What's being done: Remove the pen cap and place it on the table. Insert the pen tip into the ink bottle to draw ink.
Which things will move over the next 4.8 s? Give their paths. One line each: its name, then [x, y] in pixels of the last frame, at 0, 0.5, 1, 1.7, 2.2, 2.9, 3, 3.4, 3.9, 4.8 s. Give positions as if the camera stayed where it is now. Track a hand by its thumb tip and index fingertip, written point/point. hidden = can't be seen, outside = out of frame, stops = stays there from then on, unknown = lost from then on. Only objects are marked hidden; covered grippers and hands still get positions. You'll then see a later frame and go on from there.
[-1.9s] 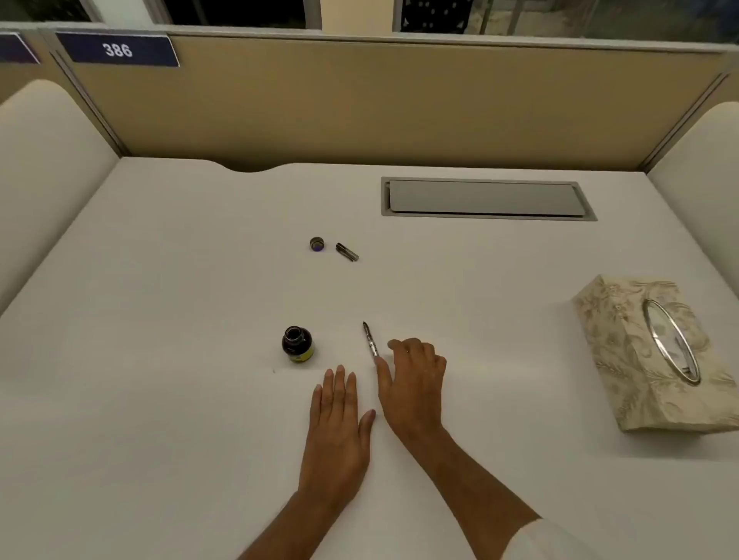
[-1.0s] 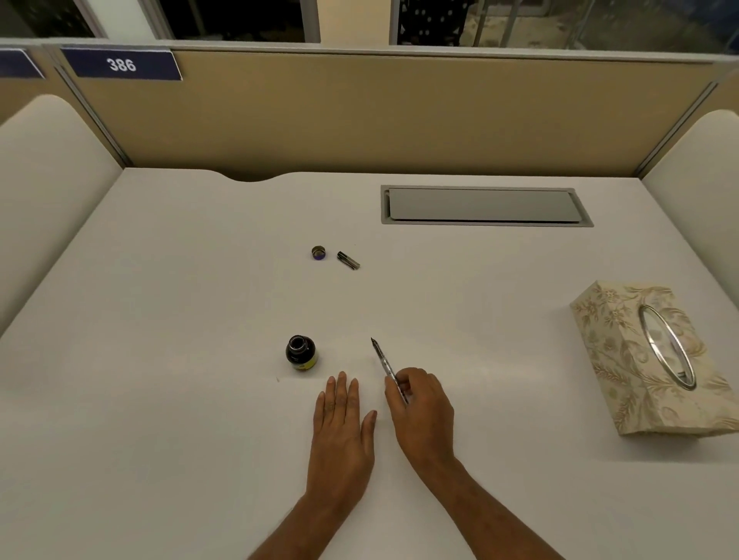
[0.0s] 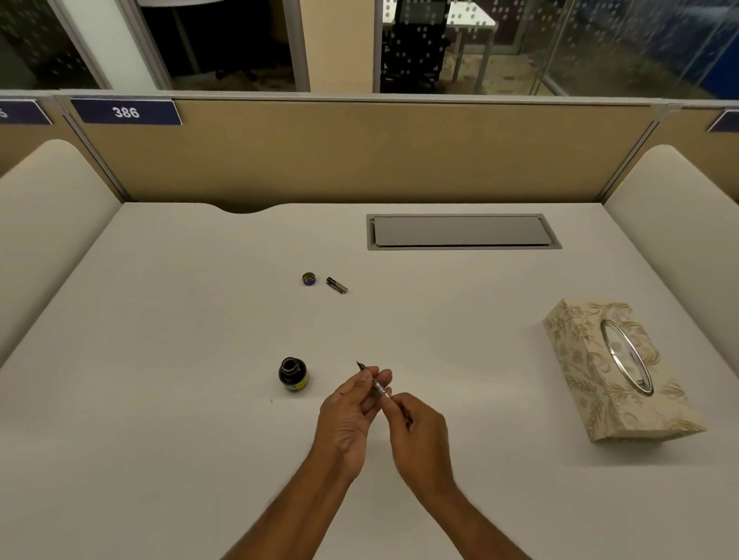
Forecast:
silver pen barrel: [385, 393] [388, 398] [397, 409] [401, 407] [400, 413] [408, 408] [416, 410] [414, 380] [409, 382] [409, 387]
left hand: [369, 379]/[379, 374] [367, 373]/[378, 368] [364, 371]/[375, 367] [368, 366]/[377, 361] [378, 365]/[386, 363] [364, 353]/[371, 351] [355, 346]/[362, 344] [355, 354]/[361, 351] [358, 363]/[363, 363] [354, 364]/[363, 362]
right hand: [385, 396]/[384, 421] [395, 389]/[383, 402] [388, 394]/[384, 399] [392, 397]/[393, 390] [392, 393]/[384, 400] [402, 410]/[402, 399] [414, 415]/[415, 404] [414, 383]/[410, 377] [407, 386]/[409, 377] [407, 376]/[411, 372]

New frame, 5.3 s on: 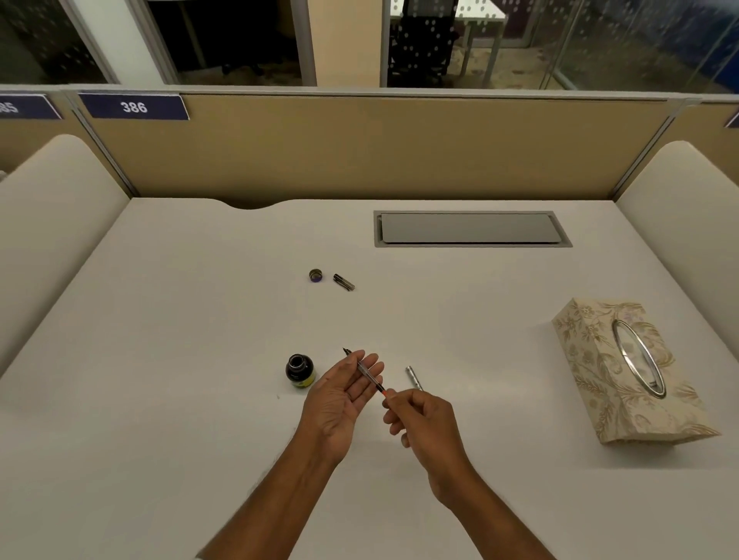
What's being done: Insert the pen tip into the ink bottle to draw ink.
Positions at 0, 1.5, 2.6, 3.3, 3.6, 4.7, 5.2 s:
fountain pen nib section with red-ended ink converter: [368, 374] [315, 373] [304, 370] [301, 361] [299, 360] [290, 357] [298, 356]
left hand: [354, 360]/[366, 356] [305, 382]/[306, 373] [307, 368]/[320, 365] [305, 365]/[323, 361] [303, 364]/[321, 358] [288, 368]/[287, 360] [305, 362]/[306, 350]
right hand: [391, 391]/[383, 408] [337, 386]/[339, 406] [317, 382]/[314, 388] [312, 366]/[309, 361] [309, 363]/[308, 358] [303, 354]/[304, 356] [309, 343]/[307, 352]

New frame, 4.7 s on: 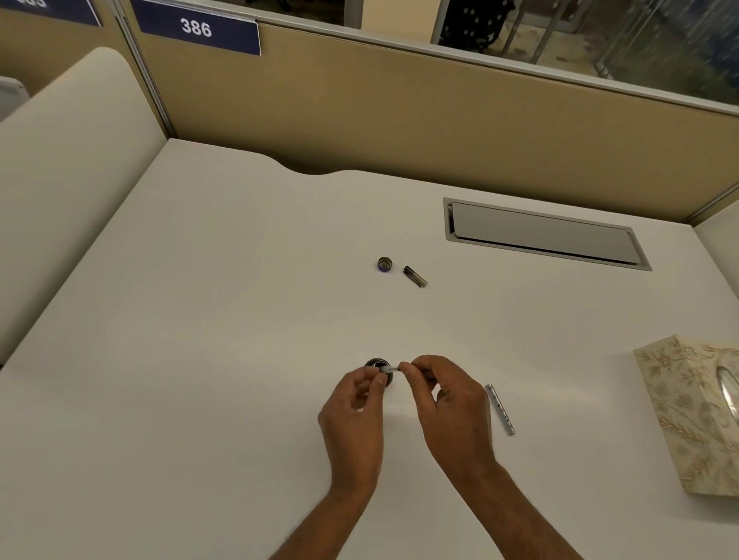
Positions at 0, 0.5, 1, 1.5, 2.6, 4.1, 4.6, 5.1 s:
left hand: [382, 380]/[381, 371] [392, 371]/[392, 357] [390, 367]/[390, 354] [390, 368]/[392, 356] stops
right hand: [408, 369]/[409, 372] [416, 358]/[415, 368] [409, 357]/[411, 363] [412, 353]/[416, 366] [415, 352]/[413, 362] [414, 352]/[412, 363] [413, 357]/[409, 352] [411, 362]/[410, 355]

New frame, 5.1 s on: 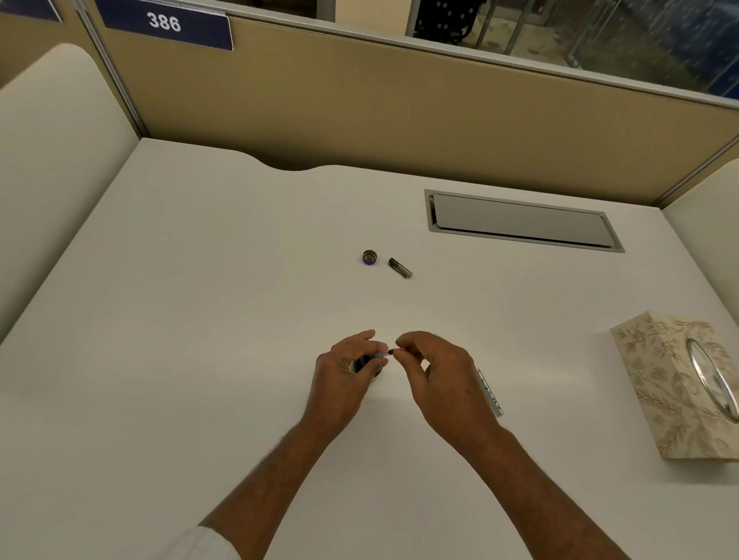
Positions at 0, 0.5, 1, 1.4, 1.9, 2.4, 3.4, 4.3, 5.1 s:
right hand: [399, 350]/[398, 343] [402, 346]/[411, 364] [404, 351]/[409, 364] [405, 353]/[406, 360] [404, 351]/[409, 363] [403, 350]/[405, 361] [402, 348]/[406, 359] [401, 348]/[398, 354] [395, 344]/[400, 353]

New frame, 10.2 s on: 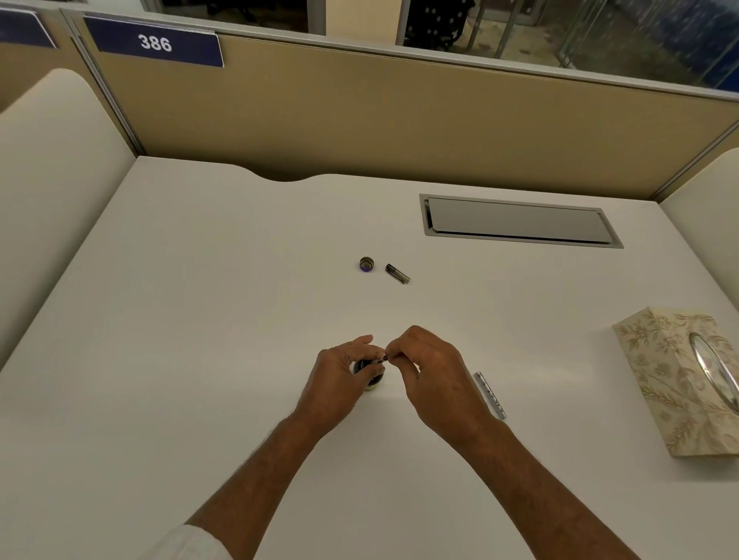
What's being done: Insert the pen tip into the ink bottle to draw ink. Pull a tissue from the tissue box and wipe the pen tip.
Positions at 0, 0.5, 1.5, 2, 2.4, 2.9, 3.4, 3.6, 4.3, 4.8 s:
fountain pen nib section with red-ended ink converter: [380, 360] [380, 360] [380, 360] [382, 358] [394, 362] [414, 376] [434, 379] [476, 376] [626, 423] [663, 428]
left hand: [377, 365]/[383, 354] [377, 364]/[383, 352] [380, 364]/[386, 355] [382, 361]/[389, 350] [390, 363]/[397, 353] [369, 378]/[367, 357] [439, 400]/[442, 389] [482, 399]/[486, 387] [632, 448]/[618, 422] [671, 430]/[656, 407]
right hand: [398, 356]/[389, 357] [400, 358]/[388, 358] [396, 351]/[389, 352] [395, 351]/[392, 352] [403, 363]/[402, 364] [432, 391]/[436, 388] [460, 412]/[461, 403] [498, 414]/[498, 406] [655, 489]/[656, 473] outside

